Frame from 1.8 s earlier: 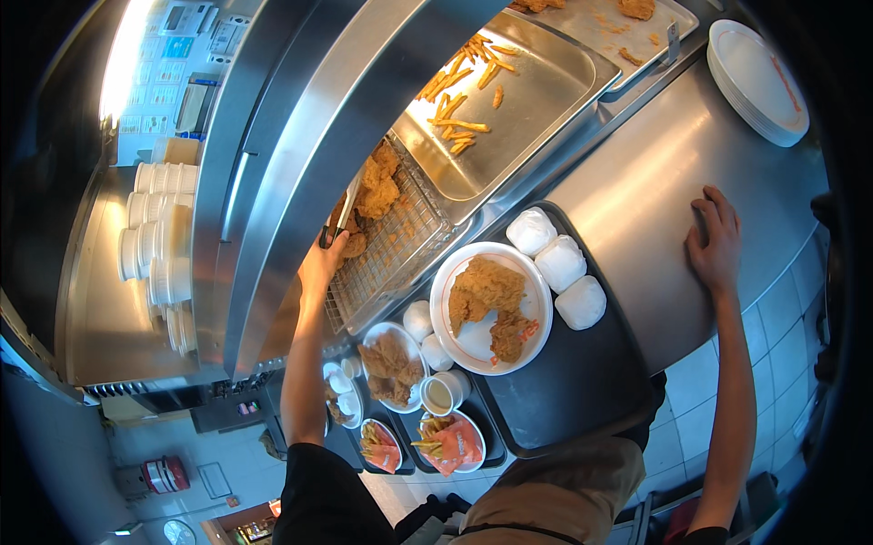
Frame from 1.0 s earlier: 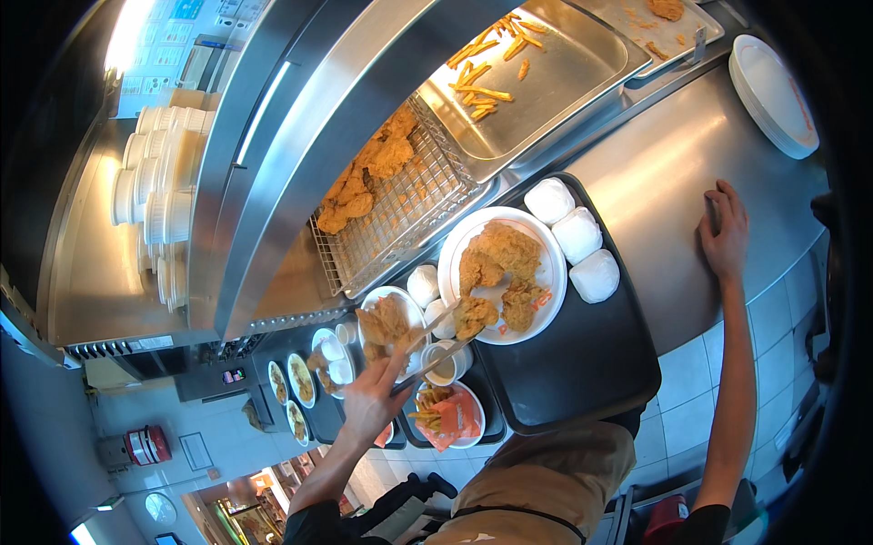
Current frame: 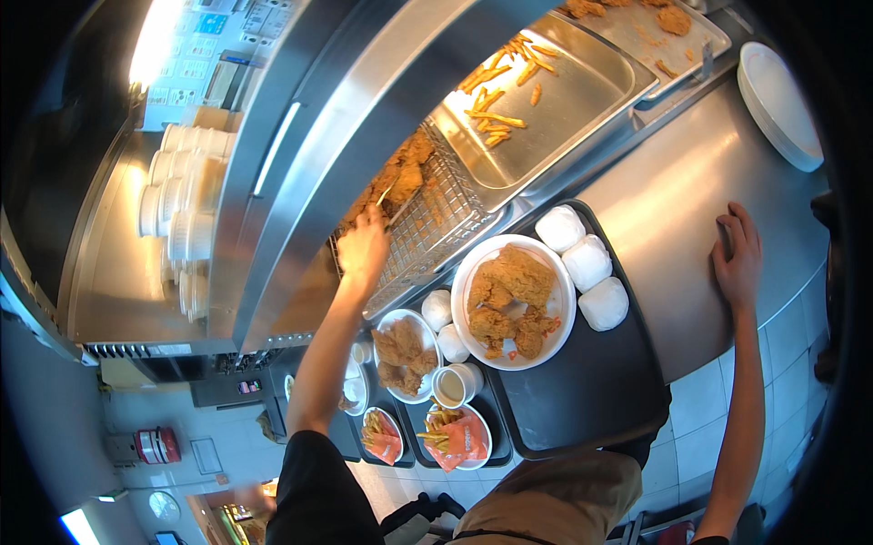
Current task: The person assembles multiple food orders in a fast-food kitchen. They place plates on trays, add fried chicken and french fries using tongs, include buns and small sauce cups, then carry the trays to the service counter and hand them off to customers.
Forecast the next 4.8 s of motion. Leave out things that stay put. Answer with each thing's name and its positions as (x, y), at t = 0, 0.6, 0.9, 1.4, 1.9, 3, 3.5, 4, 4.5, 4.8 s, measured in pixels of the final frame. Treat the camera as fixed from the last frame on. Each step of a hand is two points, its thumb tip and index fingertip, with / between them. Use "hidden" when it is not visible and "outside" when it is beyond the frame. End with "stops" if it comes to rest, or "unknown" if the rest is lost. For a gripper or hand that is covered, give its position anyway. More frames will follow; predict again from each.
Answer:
metal tongs with black handle: (383, 196) (379, 182) (352, 241) hidden hidden (438, 321) (481, 356) (353, 273) (344, 288) (340, 283)
rounded fried chicken piece: (405, 181) (416, 227) stops
left hand: (389, 240)/(368, 211) (376, 210)/(357, 193) (353, 267)/(340, 245) (402, 190)/(380, 187) (389, 176)/(377, 170) (412, 346)/(433, 329) (467, 397)/(457, 354) (348, 292)/(329, 268) (344, 272)/(349, 289) (347, 294)/(344, 296)

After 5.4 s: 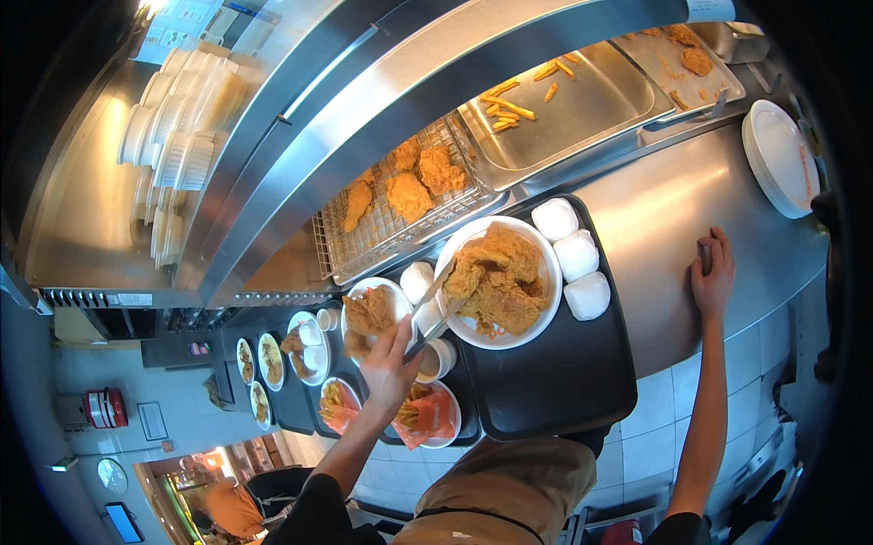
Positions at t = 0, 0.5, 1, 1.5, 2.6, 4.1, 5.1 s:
metal tongs with black handle: (428, 315) (413, 314) (388, 283) (445, 332) (821, 208) (638, 298) (353, 369)
white plate of spaghetti: hidden hidden hidden outside outside (305, 446) (293, 414)
left hand: (418, 348)/(406, 316) (392, 348)/(389, 314) (382, 338)/(372, 295) (467, 403)/(459, 362) outside (317, 475)/(313, 474) (379, 395)/(375, 373)
right hand: (705, 259)/(705, 242) (703, 259)/(704, 242) (701, 260)/(703, 242) (573, 432)/(602, 380) unknown

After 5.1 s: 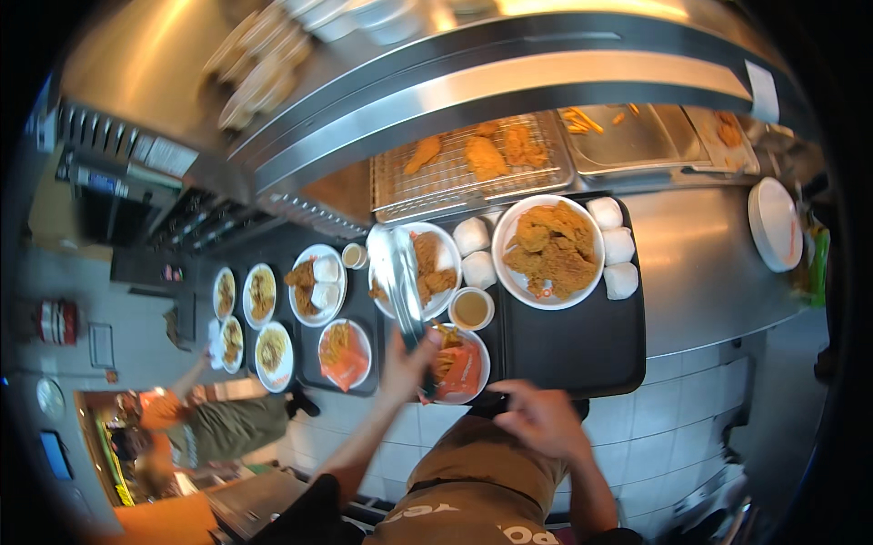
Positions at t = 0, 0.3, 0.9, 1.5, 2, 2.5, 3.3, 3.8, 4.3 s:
metal tongs with black handle: (405, 300) (405, 160) (368, 228) (330, 310) (296, 385) (271, 416) (807, 278) hidden hidden
golden fried chicken piece: hidden hidden hidden (350, 252) (280, 374) (281, 365) stops
left hand: (434, 329)/(424, 310) (407, 183)/(378, 174) (467, 143)/(444, 135) (320, 318)/(337, 321) (288, 380)/(303, 382) (265, 423)/(291, 409) (714, 363)/(703, 334) (659, 387)/(649, 375) (450, 285)/(421, 266)
right hand: (517, 410)/(518, 388) (685, 308)/(697, 298) (674, 304)/(692, 293) (679, 297)/(695, 286) (683, 292)/(703, 282) (685, 294)/(700, 281) (803, 321)/(813, 316) (805, 252)/(814, 246) outside

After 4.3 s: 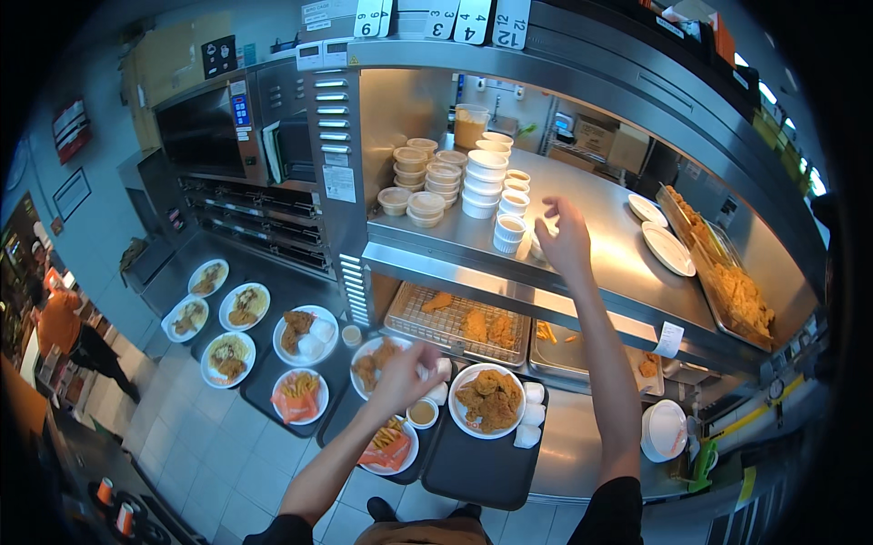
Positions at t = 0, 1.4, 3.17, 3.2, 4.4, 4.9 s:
small white gravy cup: (510, 225) (402, 256) (300, 314) (291, 315) (236, 281) (238, 283)
small white gravy cup: (514, 200) (515, 180) (558, 193) (552, 203) (285, 307) (276, 299)
left hand: (450, 375)/(436, 360) (414, 284)/(397, 250) (313, 333)/(298, 306) (302, 333)/(288, 308) (244, 289)/(234, 283) (243, 291)/(235, 286)
right hand: (540, 225)/(549, 207) (512, 187)/(534, 176) (562, 209)/(552, 179) (557, 219)/(547, 184) (286, 320)/(290, 297) (278, 344)/(282, 322)

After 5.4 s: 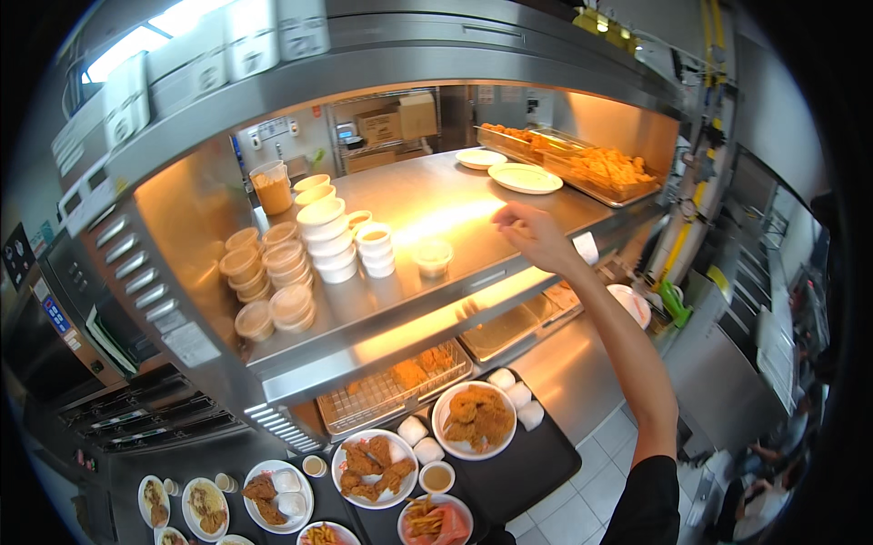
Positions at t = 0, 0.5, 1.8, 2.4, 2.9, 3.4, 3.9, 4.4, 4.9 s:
right hand: (507, 231)/(500, 223) (417, 221)/(401, 213) (295, 186)/(306, 157) (300, 200)/(303, 189) (299, 196)/(304, 184) (349, 222)/(355, 213) (350, 233)/(360, 230) (350, 237)/(361, 232) (409, 183)/(414, 165)

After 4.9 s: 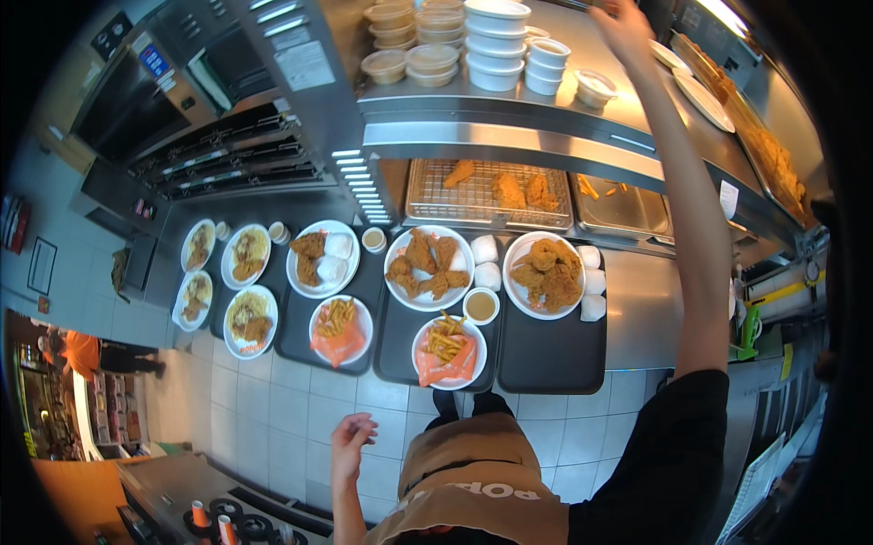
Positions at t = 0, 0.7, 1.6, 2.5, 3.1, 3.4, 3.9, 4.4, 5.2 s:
stack of white gravy cups: (495, 41) (495, 41) (495, 41) (484, 43) (491, 49) (494, 55) (492, 61) (468, 138) (529, 348)
empty white cup: (496, 12) (496, 12) (496, 12) (481, 16) (488, 19) outside (621, 49) (533, 22) hidden
left hand: (368, 426)/(367, 416) (399, 369)/(404, 366) (466, 398)/(467, 398) (507, 56)/(435, 8) (515, 70)/(453, 23) (519, 79)/(454, 30) (517, 88)/(457, 37) (511, 177)/(423, 109) (547, 358)/(508, 349)
right hand: (597, 16)/(607, 6) (567, 387)/(573, 384) (613, 384)/(610, 389) (634, 284)/(634, 279) (493, 36)/outside (487, 1)/outside (618, 56)/(624, 41) (584, 44)/(595, 19) (609, 402)/(608, 392)

